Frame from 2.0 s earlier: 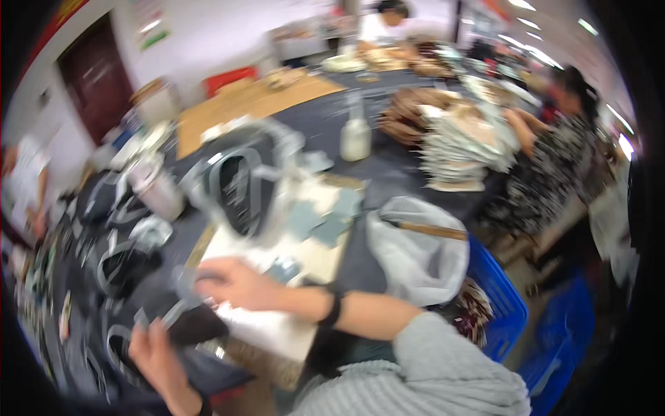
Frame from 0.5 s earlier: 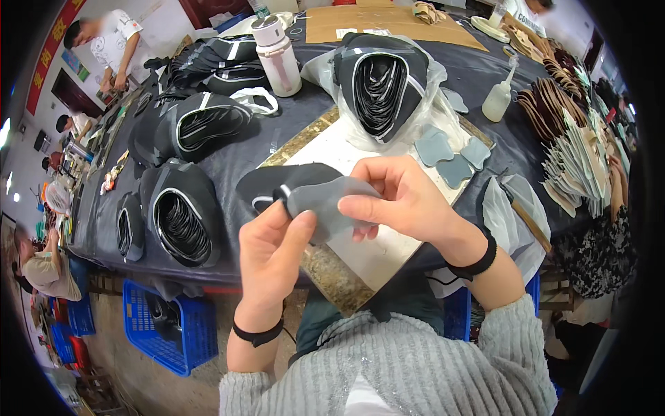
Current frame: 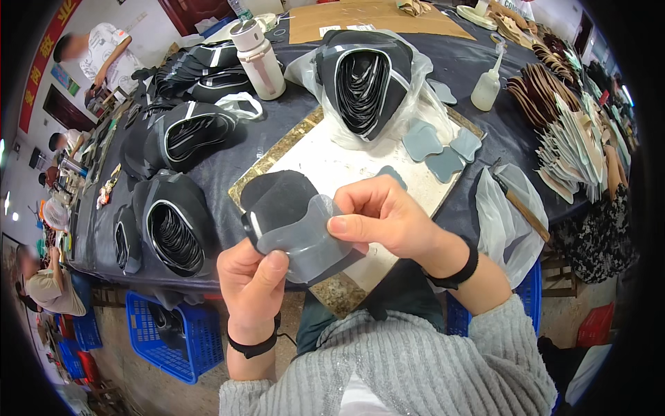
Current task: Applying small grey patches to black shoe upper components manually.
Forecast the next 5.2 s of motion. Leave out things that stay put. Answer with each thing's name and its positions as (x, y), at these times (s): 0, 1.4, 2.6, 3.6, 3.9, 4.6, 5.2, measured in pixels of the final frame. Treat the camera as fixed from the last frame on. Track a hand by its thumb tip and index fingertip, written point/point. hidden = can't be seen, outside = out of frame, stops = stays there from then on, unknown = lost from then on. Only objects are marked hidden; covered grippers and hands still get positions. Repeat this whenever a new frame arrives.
black shoe upper: (283, 213) (284, 224) (280, 219) (277, 215) (276, 221) (306, 237) (291, 239)
grey patch: (306, 241) (307, 248) (301, 216) (300, 210) (294, 220) (260, 216) (307, 238)
left hand: (276, 256)/(289, 228) (283, 260)/(293, 241) (314, 247)/(315, 241) (313, 236)/(313, 231) (311, 234)/(313, 221) (237, 240)/(243, 206) (299, 259)/(304, 228)
right hand: (334, 225)/(354, 236) (330, 225)/(332, 232) (336, 231)/(331, 222) (326, 223)/(333, 222) (325, 231)/(327, 225) (533, 228)/(530, 229) (514, 261)/(518, 257)

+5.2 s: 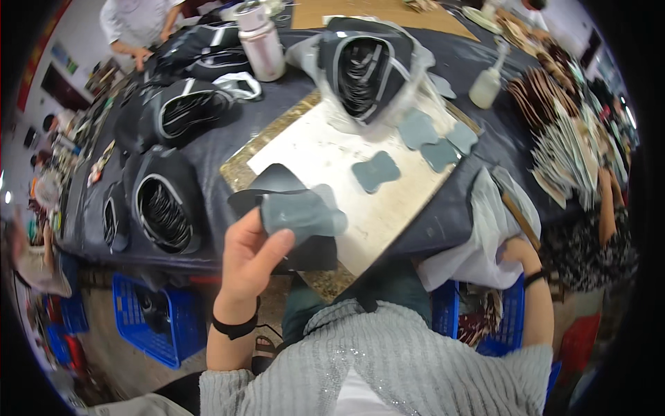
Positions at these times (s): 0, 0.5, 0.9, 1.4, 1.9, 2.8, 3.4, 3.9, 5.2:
black shoe upper: (283, 213) (281, 213) (280, 209) (289, 211) (290, 212) (297, 203) (318, 200) (307, 225) (164, 215)
grey patch: (299, 213) (307, 210) (314, 217) (313, 228) (325, 246) (316, 224) (338, 241) (316, 220) hidden
left hand: (290, 235)/(297, 202) (298, 242)/(301, 202) (291, 220)/(309, 201) (282, 231)/(297, 208) (312, 259)/(320, 236) (281, 227)/(296, 198) (306, 206)/(327, 202) (260, 187)/(306, 201) (151, 237)/(146, 232)
right hand: (502, 256)/(506, 253) (548, 248)/(531, 242) (349, 217)/(353, 228) (374, 196)/(375, 197) (344, 214)/(348, 220) (350, 235)/(356, 232) (353, 237)/(335, 222) (344, 218)/(320, 216) (202, 210)/(211, 192)

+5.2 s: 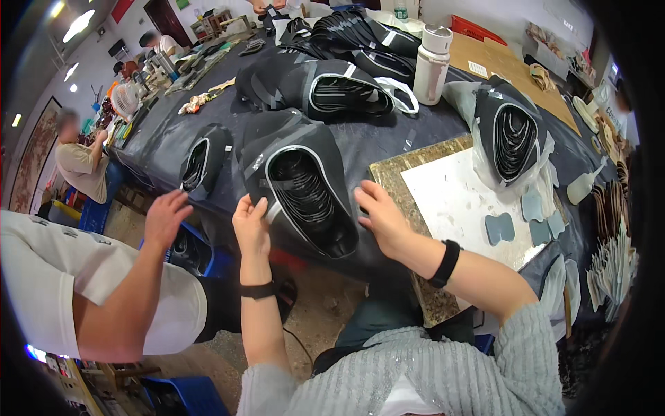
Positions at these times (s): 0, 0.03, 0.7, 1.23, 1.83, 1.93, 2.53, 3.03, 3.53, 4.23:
black shoe upper: (293, 182) (293, 179) (298, 162) (410, 182) stops
black shoe upper: hidden hidden hidden (526, 128) (457, 163) (413, 136) (465, 196) (447, 184) stops
grey patch: (500, 229) (500, 229) (500, 229) (500, 229) (500, 229) (500, 229) (502, 236) (503, 248) (498, 238) (513, 241)
grey patch: hidden hidden hidden hidden hidden hidden hidden hidden (490, 221) (548, 212)
left hand: (264, 195)/(259, 188) (264, 194)/(259, 188) (248, 131)/(247, 139) (244, 146)/(238, 134) (477, 193)/(482, 174) (470, 175)/(463, 167) (499, 255)/(506, 238) (498, 263)/(506, 245) (480, 212)/(482, 214) (434, 231)/(432, 211)
right hand: (350, 197)/(355, 183) (345, 199)/(354, 180) (321, 173)/(314, 152) (495, 183)/(500, 173) (549, 222)/(556, 211) (531, 226)/(537, 218) (514, 245)/(510, 243) (513, 253)/(507, 254) (524, 243)/(518, 241) (519, 241)/(513, 234)

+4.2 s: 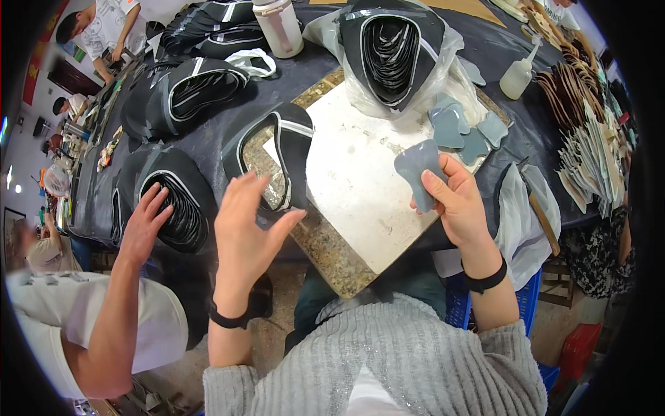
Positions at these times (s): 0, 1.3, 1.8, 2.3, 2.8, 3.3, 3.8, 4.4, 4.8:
black shoe upper: (268, 158) (271, 183) (279, 179) (300, 177) (302, 187) (293, 187) (319, 218) (331, 232) (337, 235)
grey patch: (420, 173) (349, 210) (347, 205) (324, 211) (336, 155) (328, 155) stops
left hand: (290, 206)/(274, 186) (312, 224)/(334, 203) (318, 208)/(325, 202) (294, 207)/(305, 204) (320, 165)/(324, 172) (329, 194)/(333, 179) (322, 196)/(326, 172) (329, 191)/(333, 170) (329, 186)/(334, 164)
right hand: (423, 174)/(414, 166) (344, 211)/(356, 216) (343, 210)/(352, 208) (359, 210)/(377, 223) (357, 186)/(359, 176) (359, 187)/(354, 167) (367, 144)/(363, 134) (354, 176)/(351, 164) (355, 177)/(356, 160)

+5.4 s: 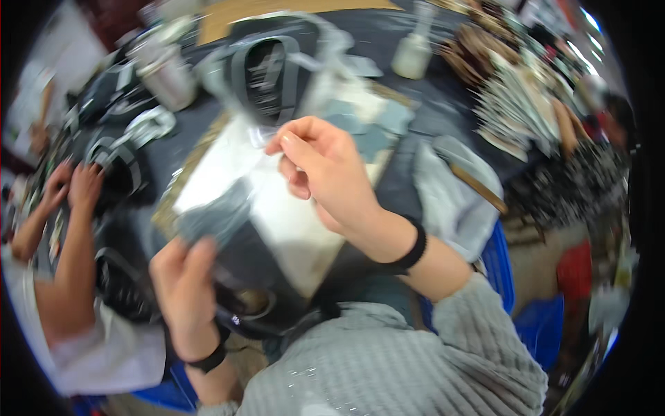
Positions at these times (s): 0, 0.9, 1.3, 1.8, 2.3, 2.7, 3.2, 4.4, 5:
black shoe upper: (237, 265) (285, 308) (275, 311) (243, 295) (241, 269) (227, 275) (230, 282) (226, 264) (215, 260)
grey patch: (216, 216) (301, 263) (319, 291) (292, 279) (250, 252) (248, 270) (247, 277) (241, 264) (234, 267)
left hand: (208, 242)/(212, 248) (291, 284)/(293, 260) (308, 302)/(301, 299) (291, 310)/(293, 288) (233, 270)/(234, 235) (231, 281)/(241, 260) (235, 296)/(239, 264) (203, 279)/(204, 244) (179, 273)/(203, 236)
right hand: (286, 137)/(280, 142) (474, 235)/(472, 227) (308, 289)/(306, 269) (273, 225)/(285, 204) (278, 228)/(279, 228) (274, 241)/(277, 246) (278, 257)/(276, 257) (280, 223)/(279, 183) (269, 269)/(278, 271)

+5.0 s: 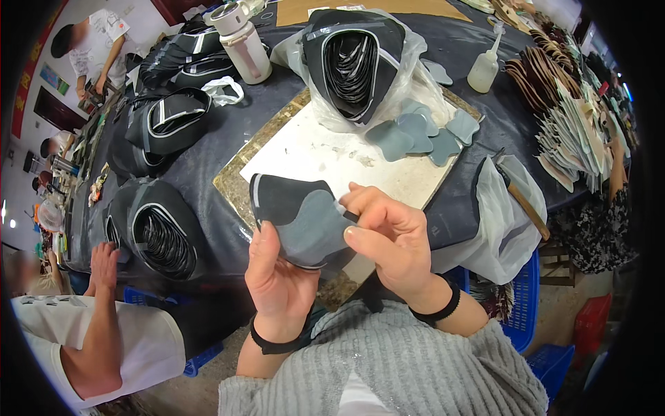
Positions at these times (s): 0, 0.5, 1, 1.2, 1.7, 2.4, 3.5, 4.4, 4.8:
black shoe upper: (296, 216) (307, 216) (329, 221) (329, 224) (323, 223) (337, 220) (294, 216) (312, 219) (310, 220)
grey patch: (315, 228) (322, 225) (331, 202) (328, 202) (332, 186) (355, 192) (322, 184) (317, 186) (317, 191)
left hand: (251, 224)/(285, 193) (272, 215)/(299, 186) (318, 232)/(326, 213) (313, 231)/(321, 225) (293, 237)/(295, 230) (275, 234)/(268, 220) (315, 233)/(311, 229) (289, 211)/(287, 213) (278, 224)/(272, 207)
right hand: (352, 234)/(360, 238) (349, 227)/(346, 228) (365, 169)/(346, 182) (364, 171)/(345, 185) (366, 185)/(340, 181) (373, 193)/(356, 191) (361, 199)/(360, 195) (349, 186)/(320, 177) (358, 174)/(325, 172)

